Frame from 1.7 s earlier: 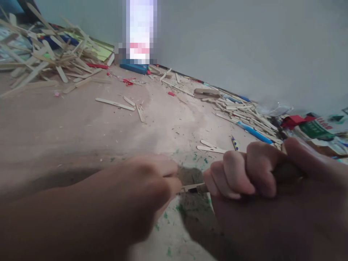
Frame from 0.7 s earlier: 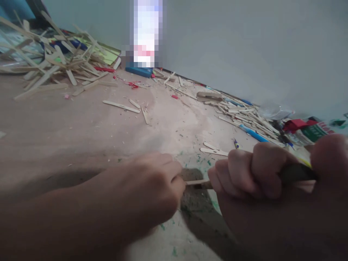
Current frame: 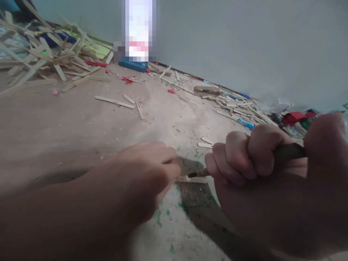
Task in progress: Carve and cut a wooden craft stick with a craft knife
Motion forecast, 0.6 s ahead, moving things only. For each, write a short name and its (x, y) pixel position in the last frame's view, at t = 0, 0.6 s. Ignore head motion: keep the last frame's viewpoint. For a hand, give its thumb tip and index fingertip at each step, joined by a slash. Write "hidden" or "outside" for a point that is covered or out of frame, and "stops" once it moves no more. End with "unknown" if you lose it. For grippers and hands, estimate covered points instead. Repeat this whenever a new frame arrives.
craft knife with wooden handle: (203, 173) (193, 176)

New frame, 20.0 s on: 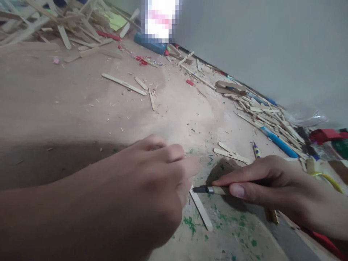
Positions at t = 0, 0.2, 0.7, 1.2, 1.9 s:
craft knife with wooden handle: (219, 191) (218, 195) (219, 194) (218, 198) (219, 198)
left hand: (164, 210)/(158, 218) (160, 203)/(164, 217) (160, 208)/(167, 212) (163, 212)/(160, 216) (158, 207)/(156, 217)
right hand: (227, 212)/(209, 190) (223, 202)/(209, 202) (246, 246)/(218, 201) (224, 203)/(205, 192) (225, 234)/(208, 201)

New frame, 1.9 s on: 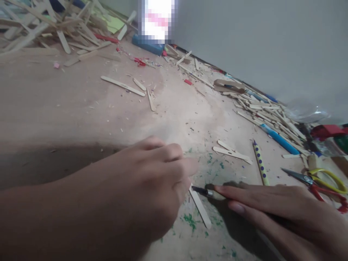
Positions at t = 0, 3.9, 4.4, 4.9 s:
craft knife with wooden handle: (219, 196) (220, 207) (207, 206) (202, 204)
wooden craft stick: (200, 206) (193, 202) (189, 199) (186, 199)
left hand: (158, 206)/(157, 215) (160, 174)/(169, 207) (159, 178)/(164, 206) (154, 187)/(151, 213)
right hand: (224, 231)/(208, 199) (253, 218)/(203, 197) (211, 235)/(204, 202) (205, 232)/(197, 208)

